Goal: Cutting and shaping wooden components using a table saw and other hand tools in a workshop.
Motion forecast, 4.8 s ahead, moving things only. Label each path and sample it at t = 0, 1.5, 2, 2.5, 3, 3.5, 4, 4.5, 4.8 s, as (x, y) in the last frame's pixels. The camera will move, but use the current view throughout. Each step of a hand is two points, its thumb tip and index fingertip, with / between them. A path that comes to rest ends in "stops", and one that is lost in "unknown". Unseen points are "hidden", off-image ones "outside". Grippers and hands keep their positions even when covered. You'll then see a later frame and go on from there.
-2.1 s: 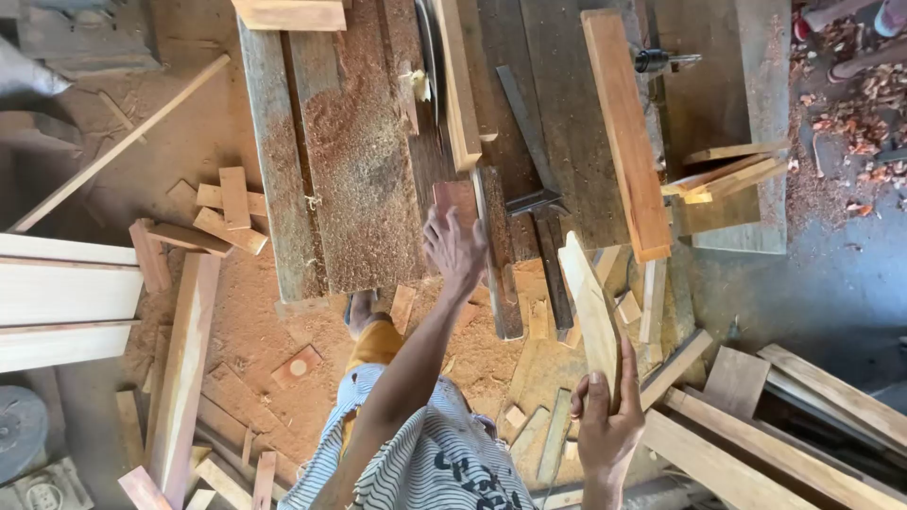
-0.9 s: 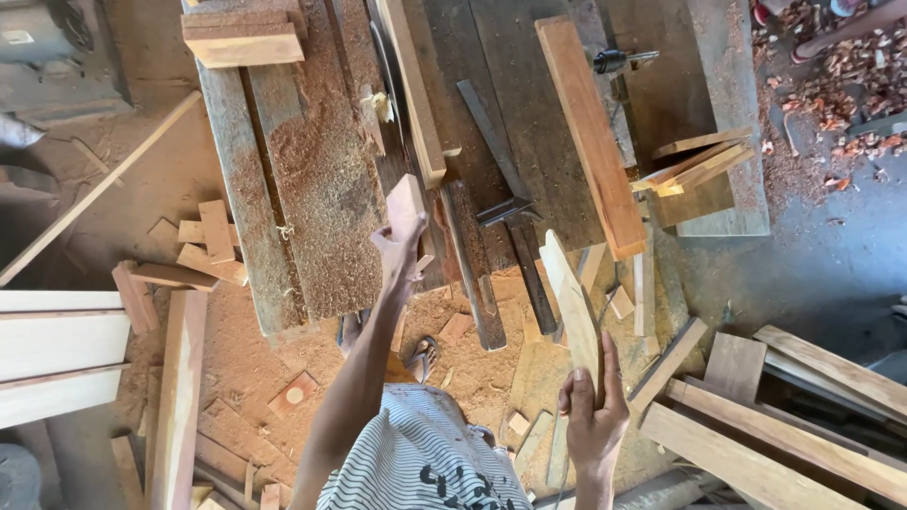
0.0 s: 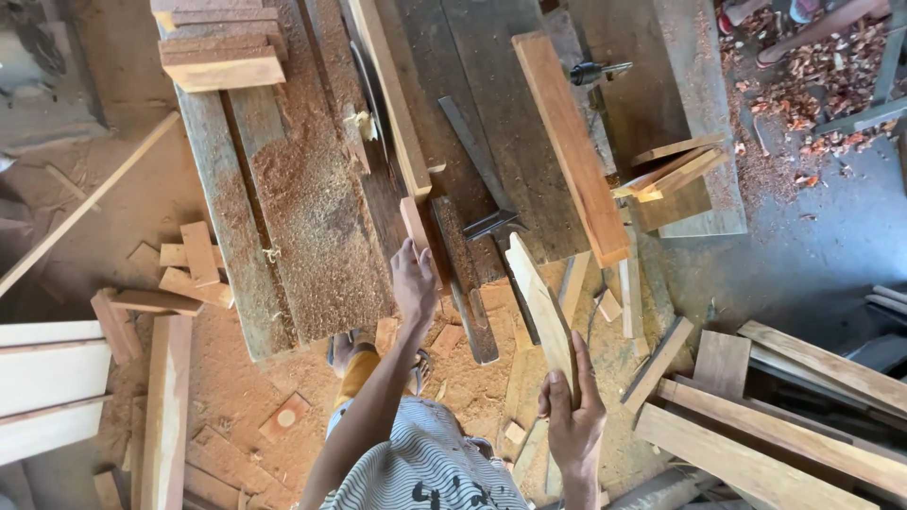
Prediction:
pale wooden push stick: (546, 317) hidden (589, 371) (472, 320) (446, 295) (434, 281) (425, 268) (420, 261) (422, 256)
small reddish wooden block: (418, 238) (424, 243) (408, 227) (416, 203) (410, 196) (407, 189) (400, 179) (398, 172) (380, 185)
left hand: (425, 252)/(408, 238) (431, 255)/(411, 245) (426, 253)/(407, 246) (420, 221)/(411, 205) (417, 214)/(410, 202) (414, 206)/(408, 196) (412, 197)/(404, 190) (408, 190)/(404, 189) (369, 219)/(365, 210)

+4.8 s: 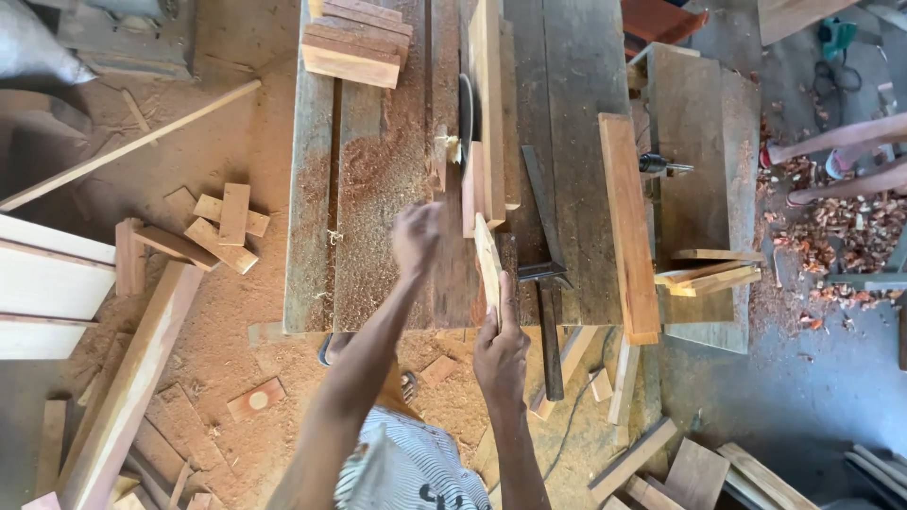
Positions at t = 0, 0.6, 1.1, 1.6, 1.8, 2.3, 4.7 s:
pale wooden push stick: (489, 266) (479, 255) (480, 239) (478, 224) (480, 215) (483, 200) hidden
small reddish wooden block: (473, 188) (457, 175) (459, 160) (455, 146) (457, 140) (459, 125) hidden
small reddish wooden block: (350, 62) (350, 62) (350, 62) (350, 62) (350, 62) (350, 62) (373, 103)
left hand: (432, 214)/(429, 205) (290, 260)/(272, 264) (292, 257)/(276, 264) (291, 257)/(280, 266) (294, 255)/(280, 265) (293, 254)/(277, 263) (331, 115)/(318, 100)
right hand: (492, 310)/(510, 273) (487, 293)/(499, 256) (485, 276)/(501, 237) (487, 258)/(500, 223) (489, 250)/(502, 214) (491, 236)/(504, 201) unknown

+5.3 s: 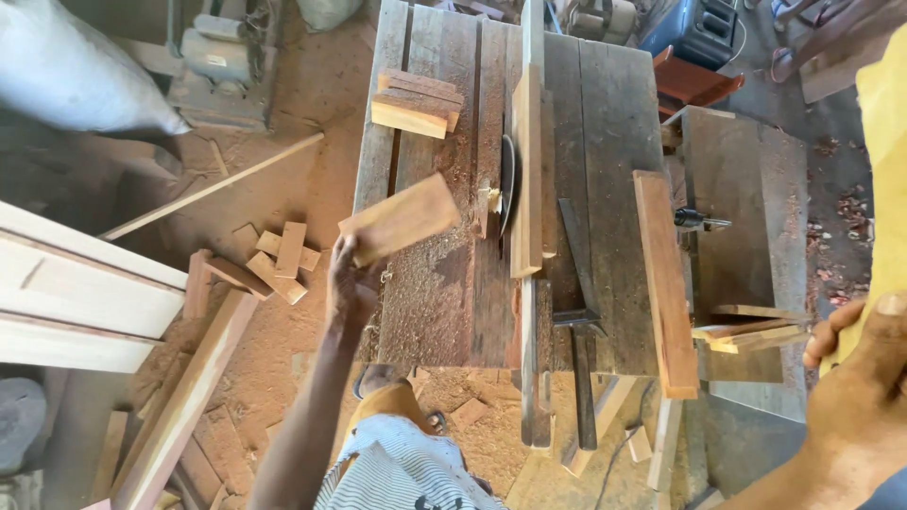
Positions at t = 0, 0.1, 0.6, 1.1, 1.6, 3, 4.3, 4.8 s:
pale wooden push stick: (884, 213) (888, 244) (841, 399) (657, 453) (596, 435) (555, 381) (708, 334) (708, 334)
small reddish wooden block: (401, 220) (405, 250) (429, 352) (507, 319) (520, 291) (521, 279) hidden hidden
metal try square: (580, 261) (580, 261) (580, 261) (580, 261) (580, 261) (580, 261) (602, 244) (618, 307)
left hand: (354, 235)/(367, 228) (357, 253)/(372, 245) (417, 310)/(441, 303) (502, 304)/(494, 288) (511, 288)/(504, 276) (516, 280)/(510, 268) unknown
right hand: (895, 306)/(834, 329) (886, 348)/(835, 363) (826, 483)/(874, 449) outside/(676, 477) (590, 497)/(612, 465) (542, 437)/(561, 404) (599, 284)/(615, 278) (639, 375)/(651, 349)

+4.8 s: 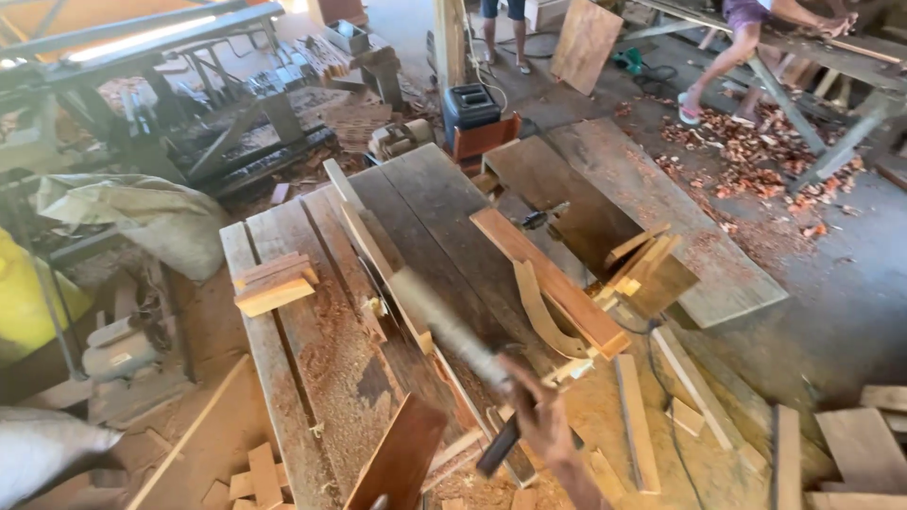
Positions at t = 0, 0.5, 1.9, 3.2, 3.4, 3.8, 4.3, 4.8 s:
pale wooden push stick: (540, 315) (540, 315) (527, 307) (433, 407) (423, 406) (415, 412) (412, 401) (409, 398)
small reddish wooden block: hidden hidden (401, 421) (421, 356) (421, 355) (416, 353) (414, 344) (383, 350)
metal try square: (461, 340) (450, 401) (472, 291) stops
right hand: (512, 379)/(506, 353) (488, 471)/(485, 446) (553, 360)/(556, 323) (479, 466)/(473, 427) (470, 464)/(463, 426) (461, 457)/(455, 419) (458, 445)/(452, 402) (452, 434)/(444, 392)

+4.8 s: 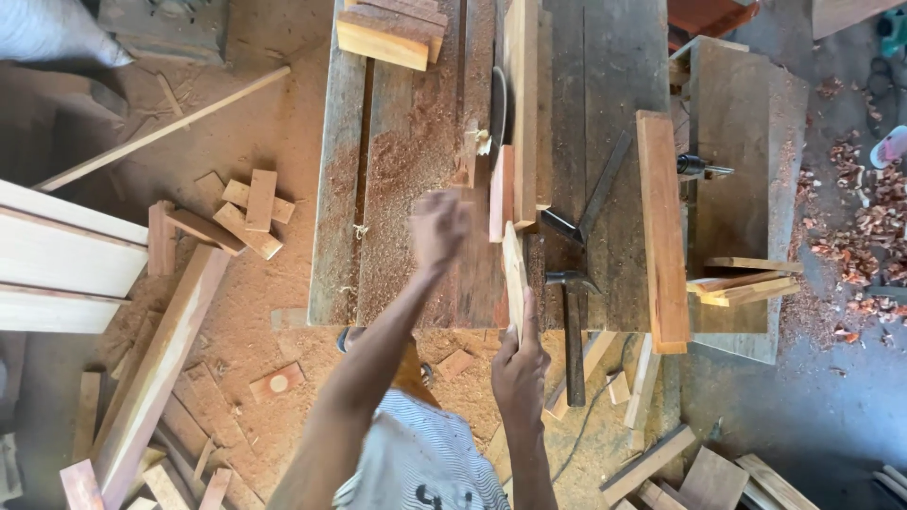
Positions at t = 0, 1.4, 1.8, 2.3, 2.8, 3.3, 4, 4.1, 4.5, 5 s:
pale wooden push stick: (516, 280) (515, 255) (516, 245) (516, 236) (514, 227) (514, 219) (515, 206) (515, 203) (517, 197) (515, 178)
small reddish wooden block: (502, 193) (503, 167) (509, 160) (508, 149) (505, 142) (503, 134) (499, 121) (499, 118) (499, 115) (499, 93)
left hand: (458, 211)/(460, 201) (324, 250)/(319, 262) (325, 251)/(320, 265) (323, 250)/(320, 270) (324, 251)/(323, 277) (325, 252)/(321, 273) stops
right hand: (514, 327)/(536, 287) (515, 301)/(536, 265) (513, 291)/(537, 255) (512, 282)/(535, 246) (512, 272)/(535, 236) (516, 261)/(536, 222) (517, 252)/(537, 213) (517, 248)/(537, 210) (519, 241)/(537, 204) (519, 218)/(536, 178)

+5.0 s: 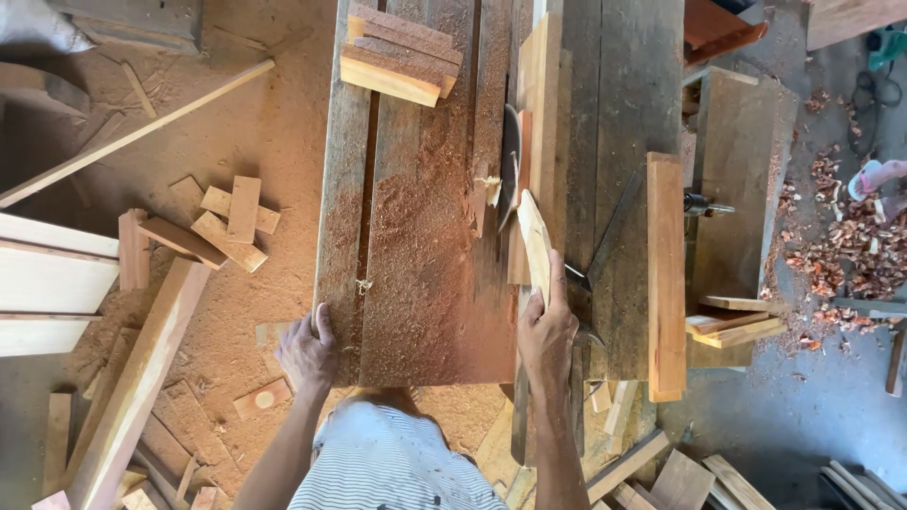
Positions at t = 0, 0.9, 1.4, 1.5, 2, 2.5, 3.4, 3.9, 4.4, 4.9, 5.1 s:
pale wooden push stick: (536, 246) (546, 209) outside (845, 113) (865, 317) outside outside outside outside (612, 495) (618, 500)
small reddish wooden block: (523, 159) (529, 96) outside outside hidden hidden hidden hidden hidden hidden hidden
small wooden block with yellowish face: (391, 75) (391, 75) (391, 75) (391, 75) (391, 75) (373, 139) (475, 345) (495, 341) (479, 362) (476, 334) (491, 326)
left hand: (324, 308)/(320, 316) (280, 322)/(287, 337) (245, 256)/(246, 249) (240, 211)/(242, 206) (349, 83)/(330, 58) (356, 155)/(348, 160) (463, 348)/(489, 330) (495, 358)/(481, 344) (477, 380)/(458, 372) (485, 375)/(464, 342) (494, 363)/(477, 328)
right hand: (539, 290)/(560, 249) (548, 257)/(567, 219) (716, 62)/(717, 77) (824, 141)/(781, 176) (861, 274)/(830, 292) outside outside outside outside outside outside

